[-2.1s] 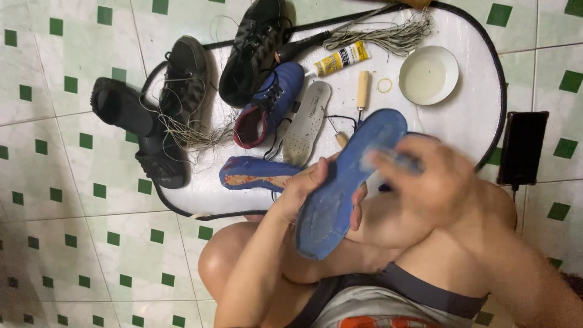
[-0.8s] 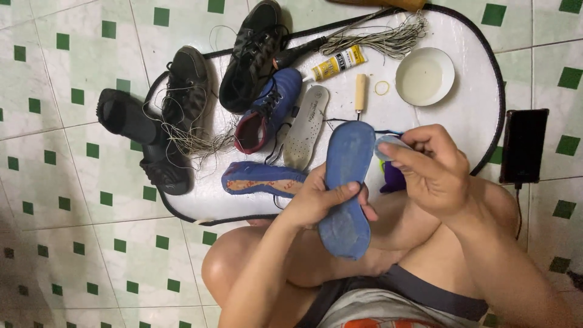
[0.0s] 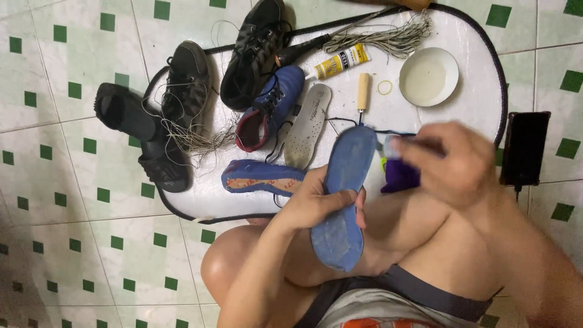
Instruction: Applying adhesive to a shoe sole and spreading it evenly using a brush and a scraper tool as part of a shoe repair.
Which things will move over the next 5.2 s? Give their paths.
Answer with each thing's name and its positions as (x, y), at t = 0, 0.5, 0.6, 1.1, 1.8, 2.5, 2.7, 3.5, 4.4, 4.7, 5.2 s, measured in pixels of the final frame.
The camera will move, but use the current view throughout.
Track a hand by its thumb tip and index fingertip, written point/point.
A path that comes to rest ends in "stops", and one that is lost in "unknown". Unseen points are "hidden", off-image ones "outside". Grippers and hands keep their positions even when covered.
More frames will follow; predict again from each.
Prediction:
blue shoe sole: (343, 196) (340, 205) (338, 217) (340, 212) (341, 214) (340, 213) (340, 217) (339, 203) (327, 201) stops
folded light blue sandpaper: (403, 147) (407, 143) (409, 165) (407, 151) (369, 198) (389, 168) (378, 173) (376, 120) (385, 131) stops
left hand: (361, 194)/(359, 203) (358, 202)/(357, 208) (359, 202)/(361, 200) (370, 218)/(376, 199) (359, 217)/(375, 192) (341, 216)/(360, 196) (344, 226)/(368, 203) (345, 215)/(368, 178) (305, 150)/(356, 162) (305, 148)/(352, 162) (307, 148)/(354, 192)
right hand: (387, 157)/(407, 145) (395, 150)/(410, 138) (397, 162)/(411, 159) (393, 150)/(406, 155) (372, 183)/(380, 186) (369, 171)/(391, 168) (370, 177)/(388, 173) (389, 125)/(374, 121) (344, 231)/(331, 186) (351, 222)/(333, 172) (370, 172)/(368, 116)

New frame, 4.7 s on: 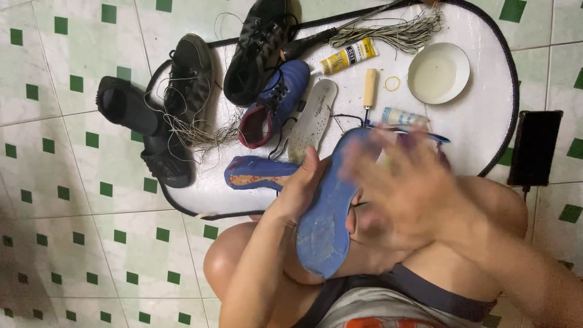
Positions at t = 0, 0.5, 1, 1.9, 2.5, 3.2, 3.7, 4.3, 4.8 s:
blue shoe sole: (332, 200) (333, 203) (307, 186) (309, 199) (311, 193) (319, 194) (316, 171) (317, 173) (335, 185)
blue and white toothbrush: (414, 133) (414, 133) (414, 133) (399, 130) (380, 157) (370, 145) (352, 143) (359, 156) (359, 156)
left hand: (310, 146)/(358, 160) (313, 146)/(360, 191) (272, 131)/(329, 184) (284, 139)/(343, 178) (305, 146)/(335, 168) (314, 150)/(341, 155) (297, 137)/(310, 130) (296, 133)/(317, 139) (321, 153)/(342, 161)
right hand: (357, 223)/(339, 172) (377, 171)/(377, 113) (400, 140)/(408, 126) (418, 138)/(413, 126) (406, 169)/(402, 151) (411, 154)/(398, 153) (362, 147)/(364, 138) (311, 196)/(335, 158) (331, 182)/(370, 99)

